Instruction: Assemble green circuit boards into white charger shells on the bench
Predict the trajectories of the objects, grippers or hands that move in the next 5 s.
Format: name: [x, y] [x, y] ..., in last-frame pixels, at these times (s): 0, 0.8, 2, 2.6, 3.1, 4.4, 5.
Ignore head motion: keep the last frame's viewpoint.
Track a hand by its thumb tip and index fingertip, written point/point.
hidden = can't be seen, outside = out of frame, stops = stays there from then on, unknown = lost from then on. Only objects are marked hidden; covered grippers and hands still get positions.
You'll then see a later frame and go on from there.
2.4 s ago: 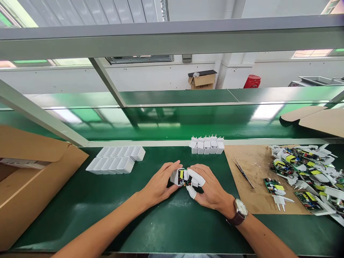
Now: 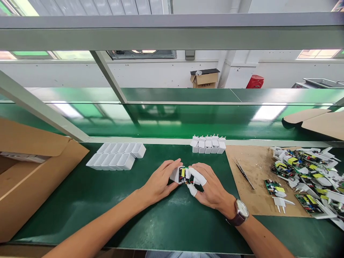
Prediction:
white charger shell: [176, 174] [176, 174] [185, 176] stops
left hand: [178, 180]/[181, 160] [179, 180]/[182, 159] [178, 181]/[183, 162] [176, 174]/[180, 159] [181, 189]/[176, 158] [178, 178]/[183, 167] [183, 184]/[179, 160]
right hand: [195, 183]/[188, 169] [195, 182]/[189, 167] [193, 180]/[190, 170] [188, 183]/[179, 175] [191, 180]/[182, 177] [188, 184]/[185, 175] [189, 176]/[185, 172]

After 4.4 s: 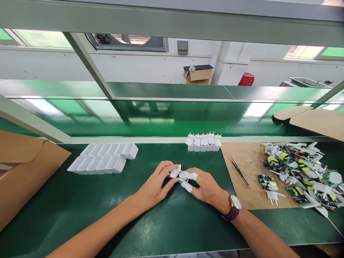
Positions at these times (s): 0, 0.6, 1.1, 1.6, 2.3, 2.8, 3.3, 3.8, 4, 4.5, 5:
white charger shell: [180, 176] [182, 176] [183, 177] [183, 176] [180, 181] [174, 152] [184, 145] stops
white charger shell: [130, 150] [130, 150] [130, 150] [130, 150] [130, 150] [130, 150] [130, 150] [130, 150] [130, 150] [136, 153] [171, 178]
left hand: [175, 179]/[180, 167] [180, 185]/[175, 160] [180, 186]/[178, 165] [181, 187]/[184, 176] [184, 191]/[183, 187] [176, 158]/[173, 154] [189, 149]/[184, 145] [146, 140]/[143, 130] [124, 159]/[118, 153] [139, 158]/[138, 158] [171, 186]/[175, 172]
right hand: [185, 184]/[182, 175] [186, 176]/[181, 172] [188, 172]/[181, 174] [182, 188]/[186, 164] [180, 195]/[181, 163] [182, 190]/[182, 166] [184, 191]/[180, 171] [186, 189]/[180, 176] [186, 188]/[179, 178] [183, 190]/[179, 177] [230, 185]/[229, 173]

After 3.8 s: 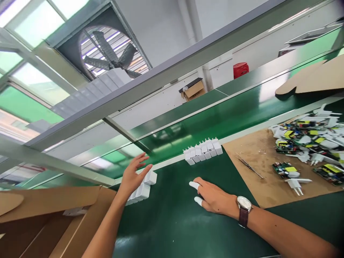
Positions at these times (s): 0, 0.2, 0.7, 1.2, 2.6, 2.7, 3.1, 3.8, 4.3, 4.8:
white charger shell: [150, 178] [150, 178] [154, 178] [184, 192] [184, 190] [184, 191] [183, 191] [190, 190] [185, 190] [183, 185]
green circuit board with white plug cap: [286, 171] [286, 171] [286, 171] [286, 171] [192, 186] [192, 187] [192, 187] [195, 174] [195, 172] [188, 183]
left hand: [152, 166]/[150, 159] [143, 185]/[139, 182] [155, 182]/[155, 182] [183, 199]/[184, 185] [183, 200]/[181, 176] [185, 203]/[180, 175] [184, 203]/[179, 174] [185, 192]/[181, 174] [187, 195]/[180, 172] [185, 191]/[184, 176]
right hand: [198, 199]/[190, 188] [198, 198]/[189, 190] [197, 201]/[190, 189] [236, 184]/[232, 172] [201, 192]/[186, 175] [201, 192]/[186, 177] [201, 190]/[187, 178] [201, 180]/[192, 166] [202, 178]/[193, 164] [197, 188]/[186, 175]

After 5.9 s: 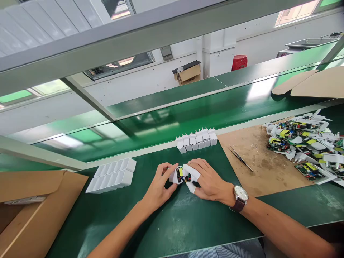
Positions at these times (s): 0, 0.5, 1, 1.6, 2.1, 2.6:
white charger shell: [175, 176] [175, 176] [175, 175] [180, 181] [174, 177] [180, 178]
green circuit board with white plug cap: [183, 175] [183, 175] [183, 175] [185, 183] hidden hidden
left hand: [175, 180]/[179, 165] [175, 180]/[180, 165] [176, 180]/[179, 166] [182, 188]/[184, 173] [175, 182]/[177, 169] [174, 183]/[168, 160]
right hand: [191, 180]/[182, 167] [191, 181]/[181, 167] [191, 181]/[181, 166] [184, 192]/[181, 170] [187, 181]/[180, 173] [187, 183]/[176, 180]

